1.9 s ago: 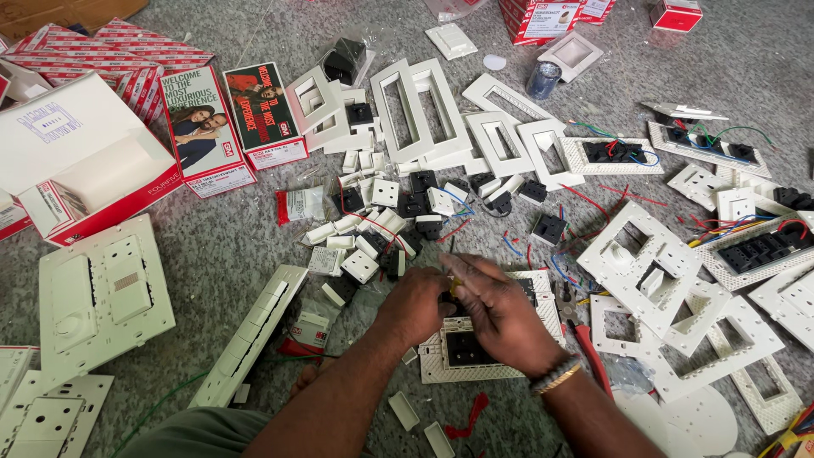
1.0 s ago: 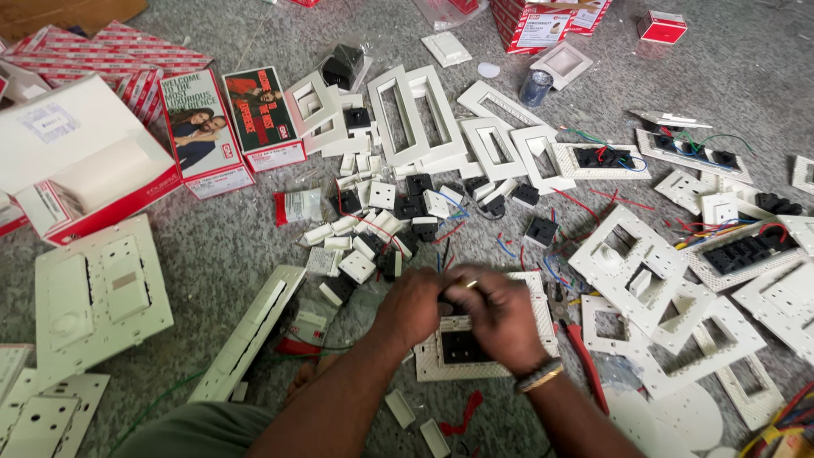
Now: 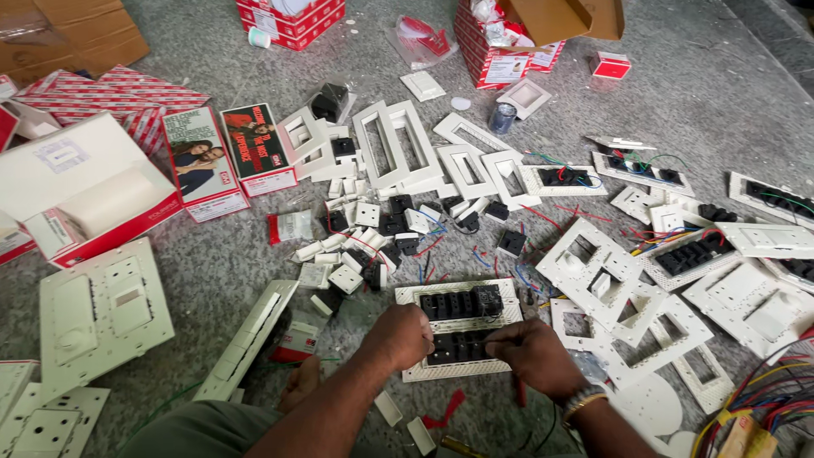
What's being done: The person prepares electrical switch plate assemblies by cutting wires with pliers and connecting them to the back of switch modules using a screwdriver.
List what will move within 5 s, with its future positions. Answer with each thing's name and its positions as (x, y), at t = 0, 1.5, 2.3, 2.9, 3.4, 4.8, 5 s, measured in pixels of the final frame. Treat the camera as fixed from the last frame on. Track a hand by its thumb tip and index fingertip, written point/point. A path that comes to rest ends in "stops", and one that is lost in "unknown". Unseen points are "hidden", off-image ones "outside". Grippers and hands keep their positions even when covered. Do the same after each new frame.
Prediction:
red-handled pliers: (521, 369) (521, 369) (524, 340) (542, 331) (496, 337) (518, 296) (516, 296)
black wire with copper end: hidden (437, 296) (429, 244) (438, 240) (456, 268) (483, 313) (480, 313)
left hand: (428, 348)/(426, 343) (437, 334)/(432, 318) (401, 262)/(401, 269) (411, 258)/(410, 263) (446, 275)/(446, 281) (464, 346)/(459, 345) (452, 351)/(449, 346)
right hand: (492, 351)/(488, 355) (513, 341)/(514, 342) (508, 364)/(529, 354) (542, 348)/(556, 359) (510, 400)/(474, 347) (505, 328)/(511, 334) (504, 329)/(515, 336)

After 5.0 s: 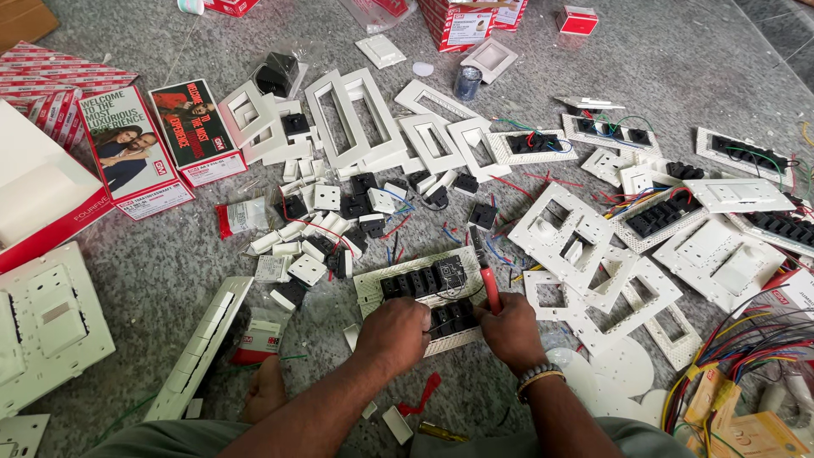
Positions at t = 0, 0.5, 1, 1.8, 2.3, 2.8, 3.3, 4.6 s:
red-handled pliers: (487, 276) (486, 278) (483, 276) (460, 317) (448, 310) (448, 311) (446, 312) (488, 297)
black wire with copper end: (450, 296) (449, 295) (447, 293) (459, 293) (462, 265) (464, 263) (460, 289) (433, 288)
left hand: (423, 338)/(420, 332) (413, 338)/(416, 332) (418, 327)/(418, 329) (409, 271)/(409, 274) (417, 279)/(413, 280) (421, 284)/(409, 284) (431, 287)/(402, 284) (415, 261)/(405, 270)
right hand: (476, 311)/(488, 316) (475, 313)/(487, 318) (472, 310)/(484, 316) (473, 375)/(443, 334) (455, 364)/(452, 349) (457, 363)/(446, 344) (439, 363)/(427, 335) (491, 325)/(494, 318)

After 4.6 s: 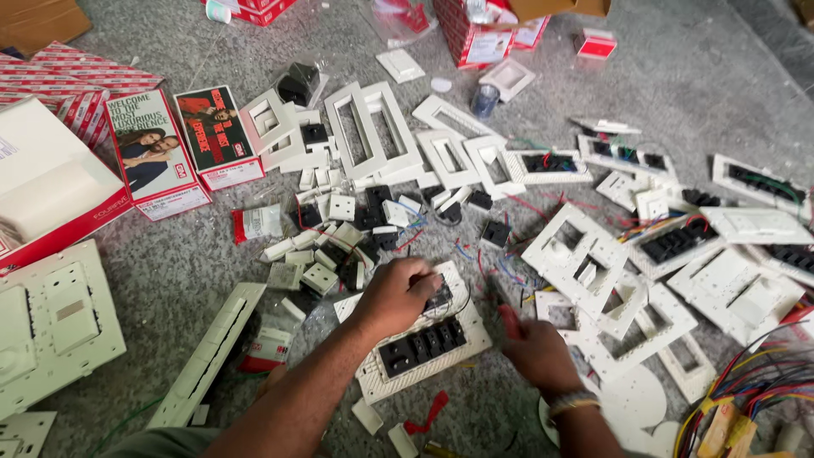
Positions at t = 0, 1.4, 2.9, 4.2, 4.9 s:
red-handled pliers: (507, 318) (536, 306) stops
black wire with copper end: (455, 307) (483, 317) (486, 322) (482, 313) (471, 315)
left hand: (439, 279)/(427, 287) (479, 316)/(482, 318) (478, 321)/(471, 325) (477, 321)/(469, 322) (429, 330)/(433, 328)
right hand: (508, 347)/(511, 340) (490, 327)/(489, 323) (490, 335)/(491, 320) (497, 313)/(490, 348) (505, 318)/(511, 322)

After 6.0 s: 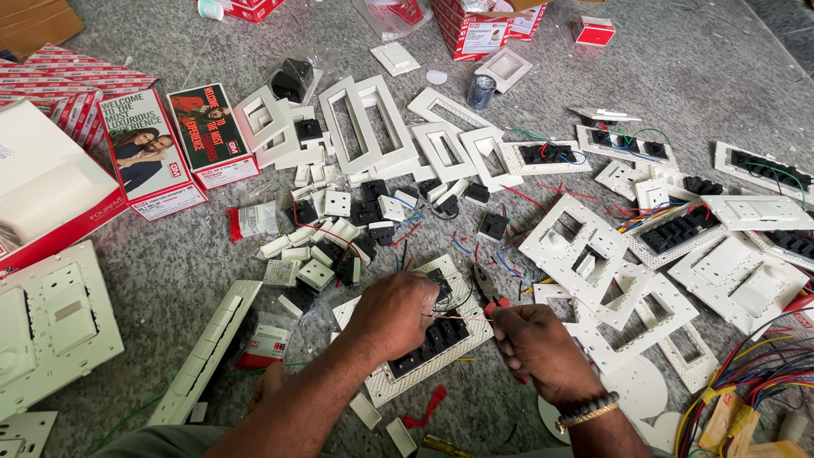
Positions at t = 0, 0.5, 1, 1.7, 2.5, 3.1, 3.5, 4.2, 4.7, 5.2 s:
right hand: (496, 313)/(506, 337) (492, 325)/(488, 307) (497, 307)/(497, 314) (501, 301)/(507, 330) (496, 306)/(495, 306) (499, 302)/(501, 345) (498, 311)/(493, 300) (491, 302)/(498, 320) (498, 311)/(493, 299) (483, 293)/(493, 310)

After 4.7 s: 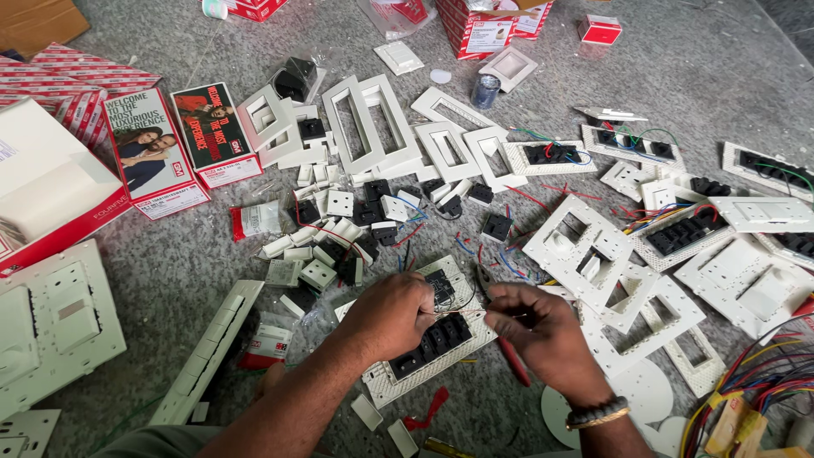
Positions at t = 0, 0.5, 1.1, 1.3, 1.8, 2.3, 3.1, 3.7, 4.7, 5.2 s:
yellow screwdriver: (448, 448) (448, 448) (448, 448) (448, 448) (448, 448) (448, 448) (448, 448) (448, 448) (465, 329) (477, 320)
black wire with copper end: (459, 307) (454, 308) (449, 333) (444, 332) (441, 335) (443, 337) (442, 339) (441, 338) (381, 376) (392, 340)
left hand: (428, 322)/(418, 321) (427, 325)/(418, 323) (429, 362)/(421, 355) (422, 362)/(416, 354) (414, 357)/(412, 357) (416, 361)/(415, 361) (414, 362)/(414, 364) (417, 363)/(413, 356) (394, 321)/(395, 307) (362, 346)/(370, 342)
right hand: (498, 312)/(493, 300) (483, 294)/(494, 310) (469, 312)/(477, 338) (465, 313)/(473, 327) (473, 314)/(471, 319) (474, 327)/(470, 328) (472, 330)/(471, 326) (471, 330)/(471, 325) (477, 313)/(474, 298) (486, 299)/(485, 289)

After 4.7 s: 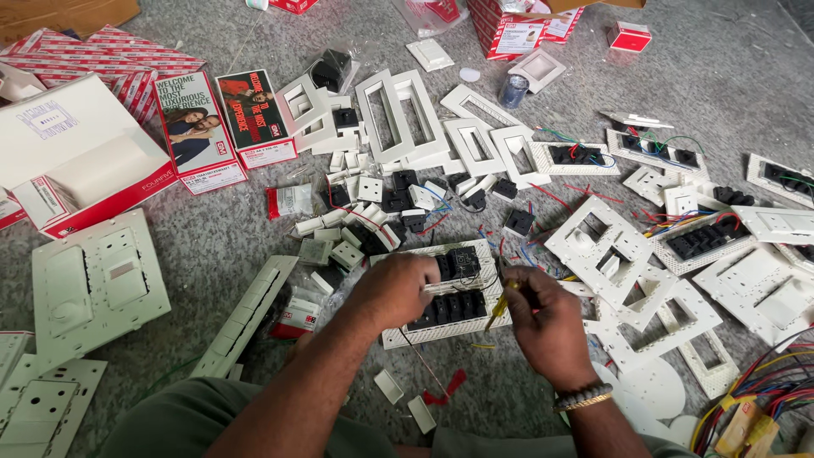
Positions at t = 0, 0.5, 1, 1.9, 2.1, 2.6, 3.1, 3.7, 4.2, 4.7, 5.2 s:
black wire with copper end: (413, 349) (423, 318) (419, 311) (419, 311) (420, 313) (425, 314) stops
left hand: (428, 298)/(430, 286) (395, 320)/(402, 318) (386, 316)/(387, 305) (388, 314)/(392, 310) (391, 320)/(394, 312) (394, 320)/(403, 314) stops
right hand: (510, 293)/(507, 280) (518, 281)/(518, 273) (515, 282)/(514, 272) (517, 284)/(516, 274) (517, 285)/(515, 275) (515, 285)/(513, 276) (513, 286)/(513, 276) (515, 285)/(515, 276) (500, 283)/(504, 270) (492, 302)/(485, 277) (491, 304)/(481, 272)

